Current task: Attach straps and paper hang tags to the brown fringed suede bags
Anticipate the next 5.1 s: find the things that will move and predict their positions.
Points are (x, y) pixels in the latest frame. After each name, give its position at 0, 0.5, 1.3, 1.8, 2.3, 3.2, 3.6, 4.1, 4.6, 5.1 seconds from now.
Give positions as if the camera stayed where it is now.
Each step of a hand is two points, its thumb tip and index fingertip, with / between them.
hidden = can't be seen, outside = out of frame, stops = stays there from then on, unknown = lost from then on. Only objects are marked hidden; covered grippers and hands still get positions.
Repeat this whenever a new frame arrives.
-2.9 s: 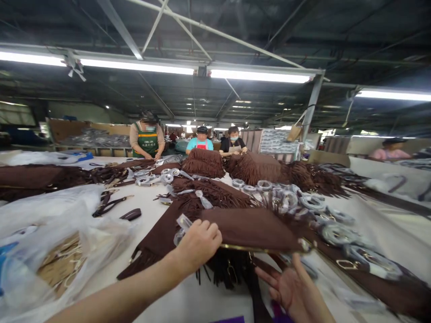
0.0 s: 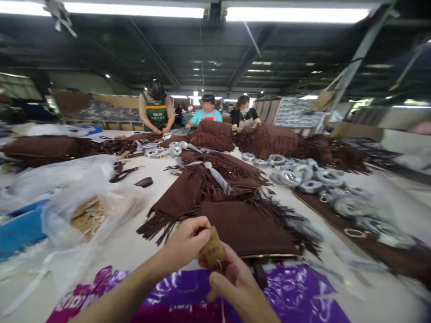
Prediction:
brown fringed suede bag: (248, 230) (248, 230) (242, 231) (239, 232) (238, 230) (231, 230) (230, 231) (225, 233) (222, 236) (219, 233)
brown paper hang tag: (213, 249) (220, 249) (232, 315) (228, 311) (229, 311) (227, 297) (229, 299) hidden hidden hidden
left hand: (209, 234)/(206, 241) (222, 237)/(211, 244) (192, 255)/(192, 257) (188, 253)/(188, 259) (198, 262)/(200, 263) (185, 266)/(194, 254) (185, 267)/(194, 254) (183, 284)/(192, 265) (183, 278)/(191, 274) (183, 270)/(192, 267)
right hand: (209, 275)/(203, 246) (297, 297)/(295, 319) (209, 258)/(203, 250) (208, 257)/(209, 266) (210, 251)/(213, 262) (203, 249)/(203, 258) (203, 254)/(204, 262) (201, 266)/(196, 273) (196, 281)/(191, 277) (206, 280)/(197, 275)

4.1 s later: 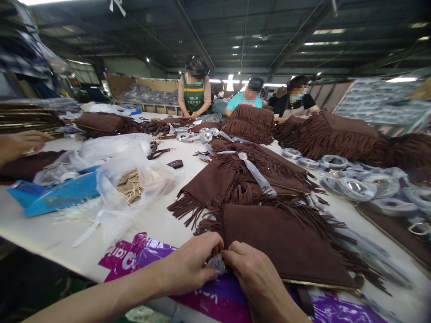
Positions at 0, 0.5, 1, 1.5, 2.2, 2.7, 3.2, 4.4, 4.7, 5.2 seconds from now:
brown fringed suede bag: (279, 242) (277, 245) (272, 241) (270, 236) (290, 224) stops
brown paper hang tag: hidden hidden hidden hidden hidden hidden hidden (236, 225) (235, 223) (228, 220)
left hand: (211, 273)/(221, 257) (212, 267)/(220, 266) (212, 259)/(221, 259) (214, 258)/(224, 259) (216, 224)/(222, 217) unknown
right hand: (228, 260)/(222, 265) (224, 275)/(218, 268) (235, 276)/(226, 269) (230, 263)/(230, 272) (218, 232)/(218, 239) unknown

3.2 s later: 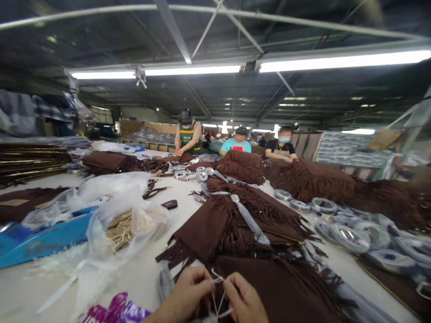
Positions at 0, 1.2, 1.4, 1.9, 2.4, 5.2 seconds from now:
brown paper hang tag: hidden (233, 286) (231, 283) (224, 279) (165, 290) outside
left hand: (219, 285)/(212, 292) (227, 290)/(234, 288) (227, 296)/(235, 294) (218, 288)/(228, 294) (172, 261)/(178, 266) (118, 273)/(118, 276)
right hand: (222, 280)/(228, 295) (239, 272)/(242, 280) (237, 274)/(239, 282) (226, 279)/(228, 287) (224, 284)/(226, 282) (159, 272)/(153, 279)

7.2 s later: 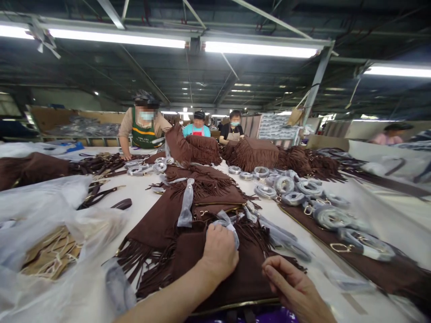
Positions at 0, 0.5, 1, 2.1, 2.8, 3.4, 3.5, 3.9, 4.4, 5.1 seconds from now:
brown fringed suede bag: (232, 272) (232, 272) (232, 272) (232, 272) (232, 272) (217, 271) (219, 265) (228, 275) (232, 264) (222, 257)
coiled plastic-wrapped shoulder strap: (226, 233) (183, 266) outside outside outside outside outside outside (241, 318) hidden
left hand: (239, 254)/(232, 244) (164, 273)/(186, 262) outside (217, 300)/(225, 265) (233, 303)/(248, 298) (237, 291)/(248, 295) (243, 289)/(253, 293) (208, 318)/(213, 286) (200, 264)/(196, 277) (190, 238)/(189, 246)
right hand: (266, 266)/(262, 273) (238, 285)/(238, 297) (204, 312)/outside (246, 278)/(248, 296) (246, 289)/(246, 304) (247, 309)/(240, 303) (245, 308)/(237, 310) outside (243, 309)/outside (206, 299)/(211, 306)

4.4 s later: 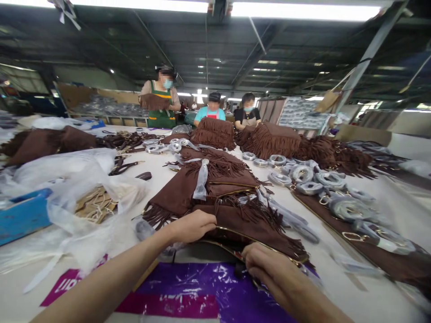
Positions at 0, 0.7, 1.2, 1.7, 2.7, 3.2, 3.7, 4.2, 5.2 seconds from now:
brown fringed suede bag: (246, 229) (234, 224) (229, 210) (245, 223) (244, 230) (237, 230) stops
coiled plastic-wrapped shoulder strap: (251, 267) hidden hidden hidden (222, 264) (207, 251) (200, 251) (199, 252) (203, 253)
left hand: (215, 227)/(211, 236) (205, 208)/(203, 214) (203, 220)/(210, 212) (203, 236)/(211, 233) (205, 227)/(206, 232) (205, 214)/(208, 219) (202, 212)/(201, 221) (204, 211)/(202, 220) (201, 215)/(201, 221)
right hand: (252, 262)/(253, 277) (221, 251)/(224, 257) unknown

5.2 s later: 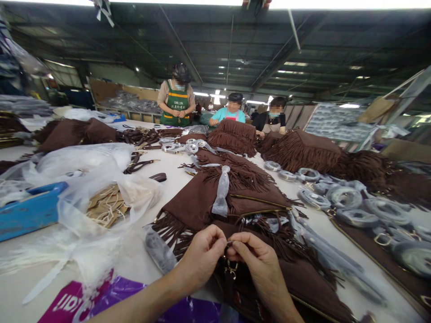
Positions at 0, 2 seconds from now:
left hand: (226, 241)/(225, 248) (227, 281)/(235, 288)
right hand: (232, 242)/(229, 244) (256, 269)/(244, 262)

